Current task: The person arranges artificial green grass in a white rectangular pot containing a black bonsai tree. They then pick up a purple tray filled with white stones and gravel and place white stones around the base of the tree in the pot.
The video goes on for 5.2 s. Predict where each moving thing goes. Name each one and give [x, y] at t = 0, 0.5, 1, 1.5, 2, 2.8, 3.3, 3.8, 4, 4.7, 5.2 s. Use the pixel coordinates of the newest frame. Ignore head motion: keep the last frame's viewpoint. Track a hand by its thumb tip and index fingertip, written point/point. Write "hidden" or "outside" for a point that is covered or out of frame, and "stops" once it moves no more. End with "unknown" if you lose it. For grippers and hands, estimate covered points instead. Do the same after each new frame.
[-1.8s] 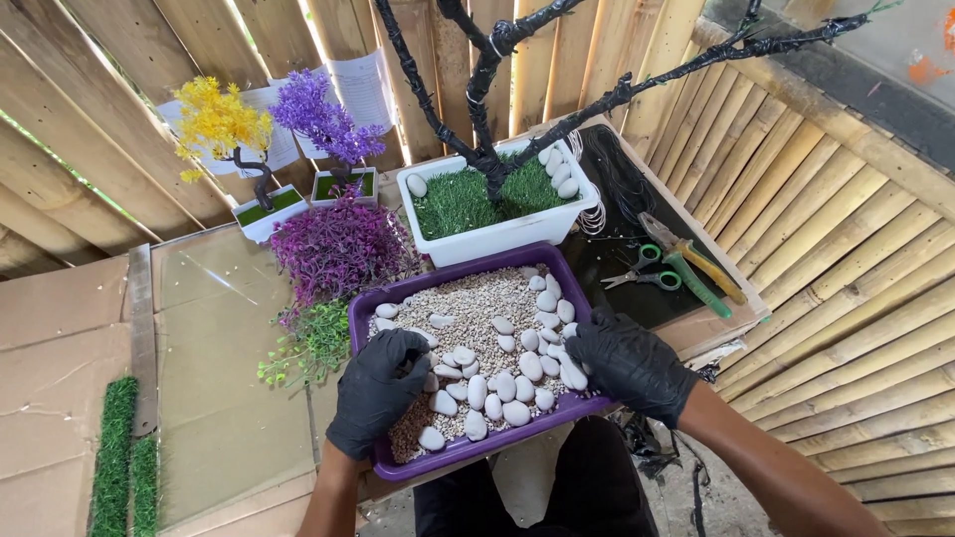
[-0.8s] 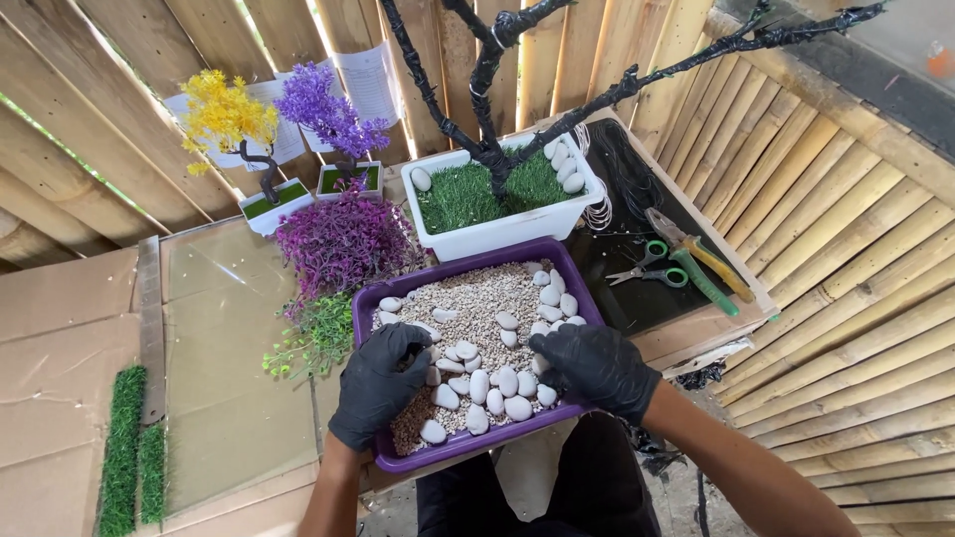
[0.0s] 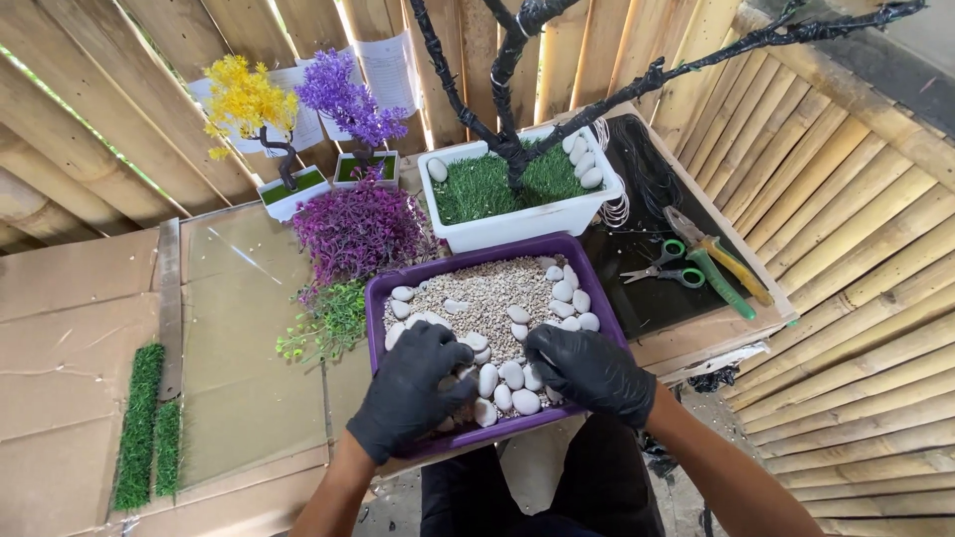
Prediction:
handful of white stones: hidden [461, 367] [405, 354] hidden hidden hidden hidden [350, 348] [392, 325] [383, 325] [376, 325]
left hand: [474, 376]/[465, 357] [463, 377]/[456, 368] [433, 346]/[430, 330] [436, 356]/[429, 344] [433, 353]/[427, 343] [414, 319]/[425, 316] [428, 373]/[420, 360] [361, 331]/[360, 315] [395, 316]/[398, 302] [406, 306]/[401, 301] [377, 295]/[387, 289]
right hand: [534, 359]/[526, 355] [546, 322]/[543, 349] [566, 302]/[565, 288] [563, 316]/[569, 304] [500, 331]/[495, 326] [552, 297]/[536, 294] [555, 300]/[539, 297] [552, 299]/[538, 297] [552, 302]/[538, 298] [546, 311]/[527, 308] [548, 309]/[531, 307]

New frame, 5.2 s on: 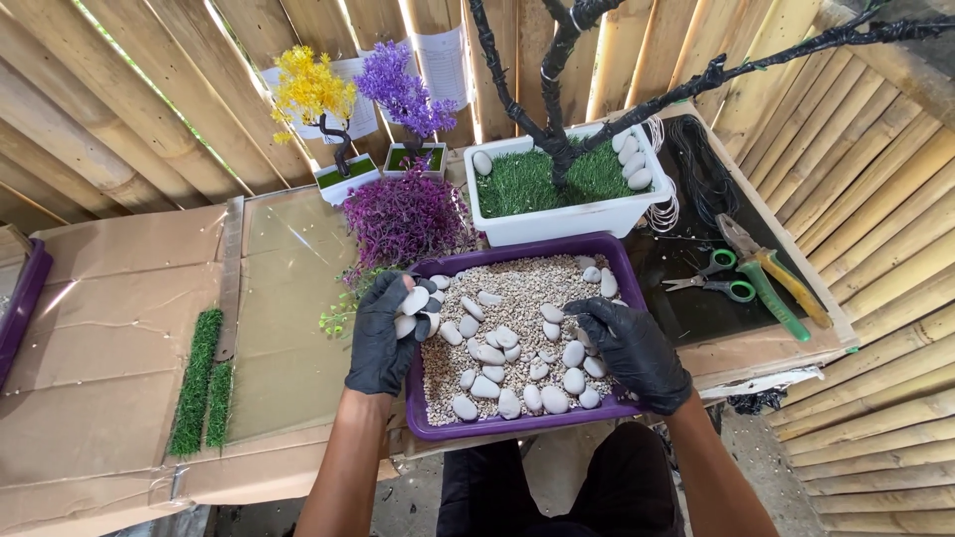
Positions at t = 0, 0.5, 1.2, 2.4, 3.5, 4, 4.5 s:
handful of white stones: [413, 310] [425, 310] [439, 345] [385, 353] [412, 337] stops
left hand: [417, 281]/[426, 276] [425, 280]/[429, 261] [437, 305]/[458, 312] [372, 325]/[381, 313] [413, 314]/[415, 305] [419, 316]/[422, 309] [421, 316]/[424, 311]
right hand: [583, 309]/[566, 306] [587, 303]/[571, 294] [545, 308]/[533, 309] [586, 287]/[585, 271] [569, 287]/[560, 273] [515, 336]/[490, 287] [526, 333]/[494, 326]

